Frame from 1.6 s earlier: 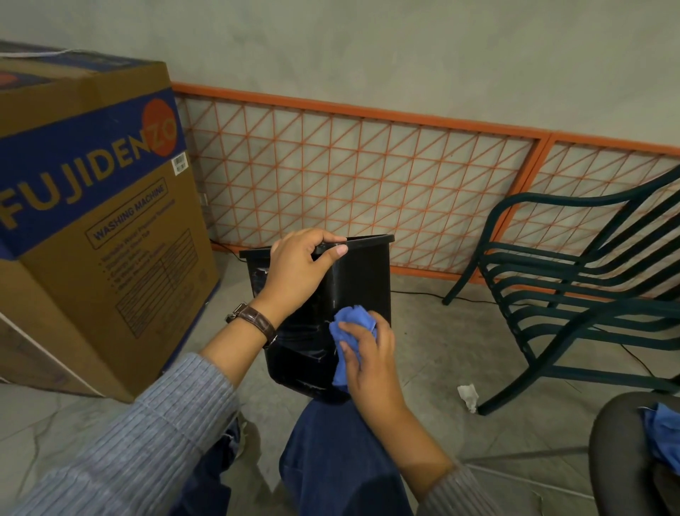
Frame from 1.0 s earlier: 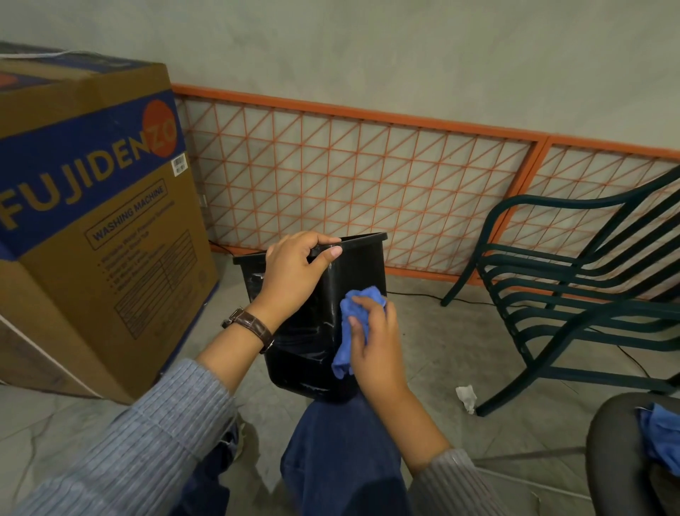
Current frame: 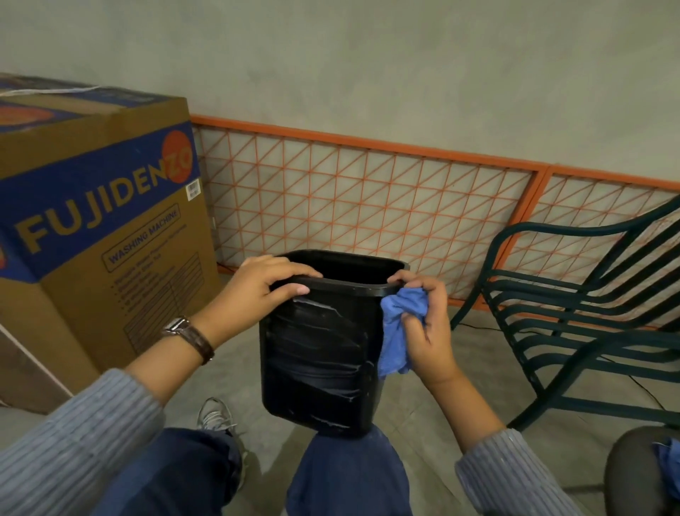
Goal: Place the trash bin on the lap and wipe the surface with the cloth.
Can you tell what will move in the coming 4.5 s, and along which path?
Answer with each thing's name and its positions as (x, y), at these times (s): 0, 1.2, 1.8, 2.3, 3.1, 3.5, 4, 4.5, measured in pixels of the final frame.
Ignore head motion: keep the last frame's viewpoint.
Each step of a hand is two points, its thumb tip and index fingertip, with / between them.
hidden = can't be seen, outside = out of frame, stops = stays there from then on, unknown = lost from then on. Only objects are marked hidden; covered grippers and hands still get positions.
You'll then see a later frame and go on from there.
black plastic trash bin: (327, 343) (348, 356) stops
blue cleaning cloth: (398, 322) (400, 313) (395, 312) (378, 311) (368, 315) (369, 321) (391, 332) (395, 329)
left hand: (310, 281)/(324, 270) (357, 277)/(369, 260) (350, 277)/(360, 260) (348, 278)/(357, 261) (354, 277)/(365, 260) (346, 276)/(355, 261) stops
right hand: (401, 309)/(399, 284) (395, 311)/(399, 292) (389, 320)/(389, 302) (372, 324)/(374, 303) (362, 334)/(360, 312) (367, 344)/(362, 322) (389, 347)/(384, 329) (392, 334)/(388, 318)

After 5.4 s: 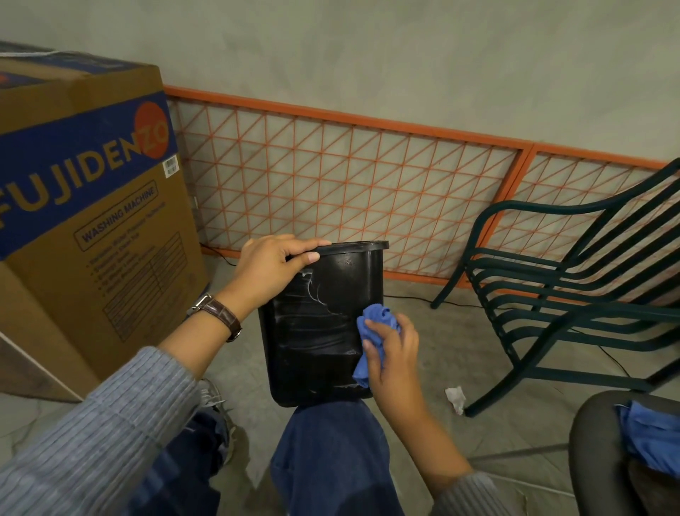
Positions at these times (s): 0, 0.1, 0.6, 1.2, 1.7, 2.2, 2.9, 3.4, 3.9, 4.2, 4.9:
blue cleaning cloth: (373, 330) (367, 343) (374, 342) (363, 323) (352, 321) (337, 323) (339, 315) (333, 331) (348, 347) (346, 340) (374, 338)
right hand: (363, 341)/(365, 320) (360, 366)/(356, 345) (369, 352)/(366, 333) (351, 343)/(355, 317) (343, 337)/(346, 313) (336, 343)/(330, 321) (336, 334)/(330, 314) (342, 356)/(326, 338) (362, 367)/(344, 355) (354, 367)/(340, 352) (373, 351)/(365, 337)

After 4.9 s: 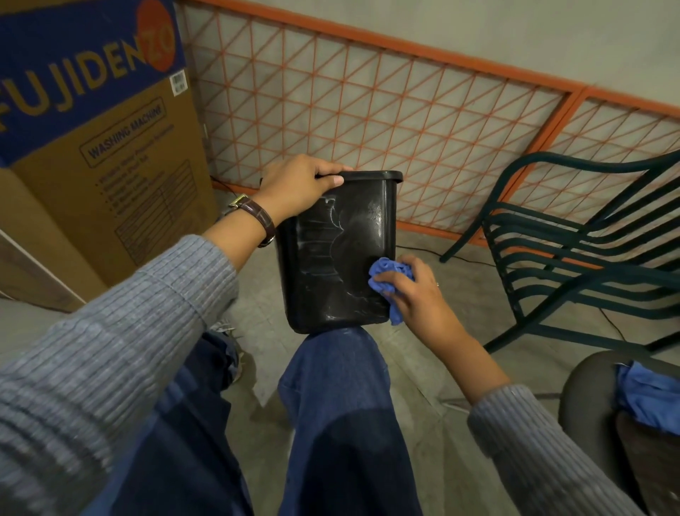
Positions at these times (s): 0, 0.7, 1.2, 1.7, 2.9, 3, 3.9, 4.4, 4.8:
blue cleaning cloth: (388, 278) (370, 282) (355, 294) (371, 286) (466, 290) (468, 289) (389, 268) (433, 268) (401, 253)
right hand: (385, 290)/(378, 276) (375, 299)/(361, 287) (367, 309)/(349, 301) (375, 298)/(365, 279) (536, 248)/(522, 247) (540, 254)/(517, 246) (379, 283)/(383, 246) (432, 263)/(439, 246) (385, 249)/(407, 227)

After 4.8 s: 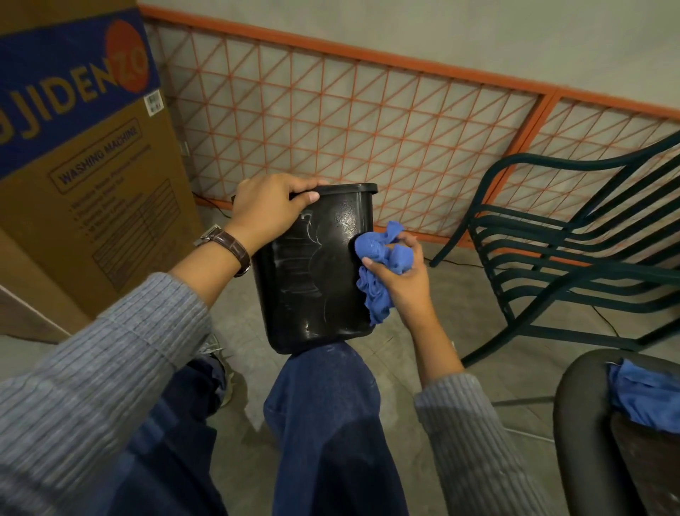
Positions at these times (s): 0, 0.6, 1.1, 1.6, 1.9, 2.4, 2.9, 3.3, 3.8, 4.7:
blue cleaning cloth: (380, 266) (360, 263) (362, 251) (352, 220) (362, 264) (381, 331) (345, 331) (355, 312) (356, 316) (339, 293)
left hand: (316, 187)/(324, 174) (312, 188)/(318, 175) (322, 187)/(327, 175) (323, 186)/(330, 174) (310, 188)/(317, 176) (302, 188)/(310, 175) (309, 187)/(317, 175) (308, 186)/(315, 175) (310, 186)/(317, 174) (312, 188)/(320, 175)
right hand: (364, 263)/(385, 239) (349, 272)/(359, 253) (358, 264)/(365, 237) (351, 228)/(352, 208) (358, 268)/(356, 253) (392, 340)/(373, 331) (348, 335)/(332, 324) (358, 317)/(346, 304) (357, 321)/(345, 306) (338, 299)/(332, 285)

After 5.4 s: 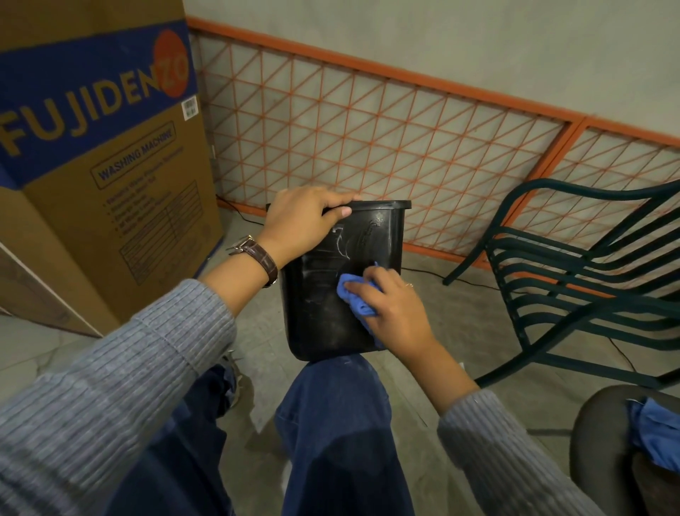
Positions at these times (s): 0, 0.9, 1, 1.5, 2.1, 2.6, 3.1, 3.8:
blue cleaning cloth: (357, 294) (377, 265) (372, 252) (398, 261) (381, 251) (378, 259) (386, 254) (365, 258)
left hand: (349, 205)/(359, 191) (352, 205)/(358, 192) (355, 206)/(363, 193) (327, 207)/(342, 196) (359, 203)/(365, 191) (357, 209)/(360, 193) (357, 201)/(362, 192) (357, 202)/(361, 191)
right hand: (358, 300)/(352, 283) (373, 261)/(374, 248) (366, 251)/(366, 239) (388, 250)/(389, 238) (377, 228)/(378, 230) (375, 238)/(372, 240) (379, 232)/(375, 231) (359, 248)/(359, 240)

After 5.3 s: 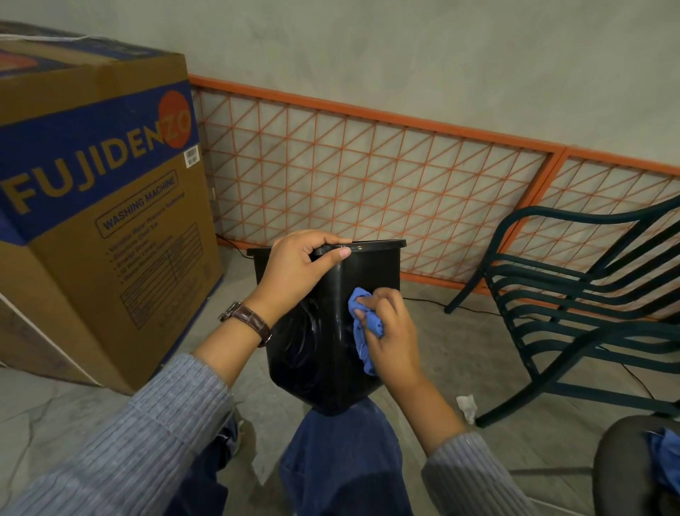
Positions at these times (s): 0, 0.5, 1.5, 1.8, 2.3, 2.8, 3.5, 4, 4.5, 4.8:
blue cleaning cloth: (363, 321) (351, 350) (362, 362) (371, 364) (368, 368) (374, 318) (363, 317) (418, 316) (415, 312) (414, 307)
left hand: (346, 249)/(350, 238) (343, 249)/(347, 238) (334, 251)/(338, 238) (333, 250)/(337, 238) (333, 249)/(338, 238) (341, 248)/(346, 237) (366, 255)/(365, 241) (335, 259)/(346, 250) (335, 249)/(345, 234) (333, 250)/(344, 233)
right hand: (359, 309)/(357, 302) (347, 355)/(343, 336) (362, 368)/(355, 350) (370, 365)/(367, 351) (362, 372)/(361, 354) (368, 307)/(367, 299) (346, 305)/(357, 280) (412, 288)/(407, 257) (418, 289)/(416, 288) (413, 291)/(416, 281)

